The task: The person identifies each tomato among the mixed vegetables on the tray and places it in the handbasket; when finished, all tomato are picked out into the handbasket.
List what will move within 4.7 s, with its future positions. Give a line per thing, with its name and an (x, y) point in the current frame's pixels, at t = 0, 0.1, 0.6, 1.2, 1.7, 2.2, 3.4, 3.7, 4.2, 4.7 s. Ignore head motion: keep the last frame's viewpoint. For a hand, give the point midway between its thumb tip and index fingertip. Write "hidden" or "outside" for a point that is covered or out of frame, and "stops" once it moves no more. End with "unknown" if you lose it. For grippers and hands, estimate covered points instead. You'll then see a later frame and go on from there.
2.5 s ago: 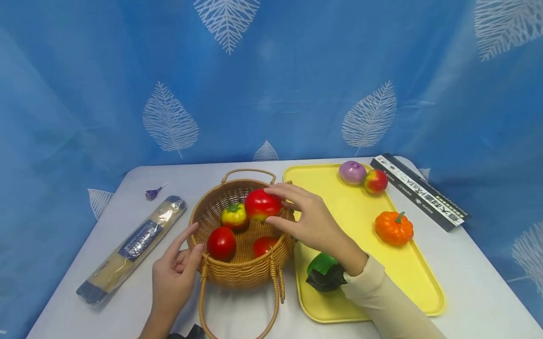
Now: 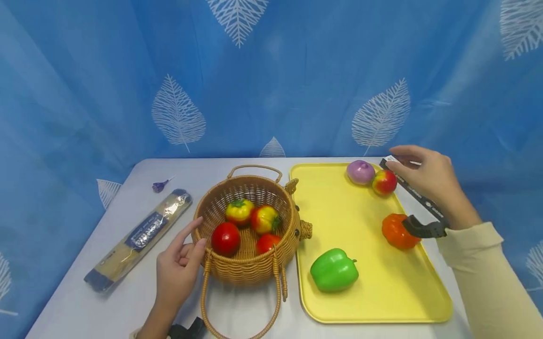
red and yellow tomato: (384, 182) (384, 182) (384, 183) (382, 181) (382, 167) (363, 166) (291, 182) (279, 194) (256, 211) (244, 220)
right hand: (390, 158) (393, 160) (387, 173) (385, 175) (385, 161) (369, 161) (299, 179) (287, 190) (259, 212) (243, 221)

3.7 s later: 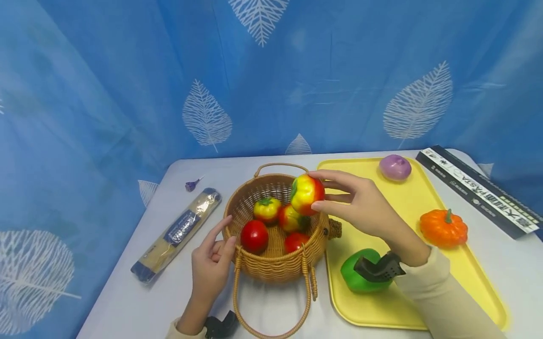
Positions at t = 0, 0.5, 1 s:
red and yellow tomato: (307, 194) (285, 212) (272, 220)
right hand: (314, 190) (287, 211) (271, 221)

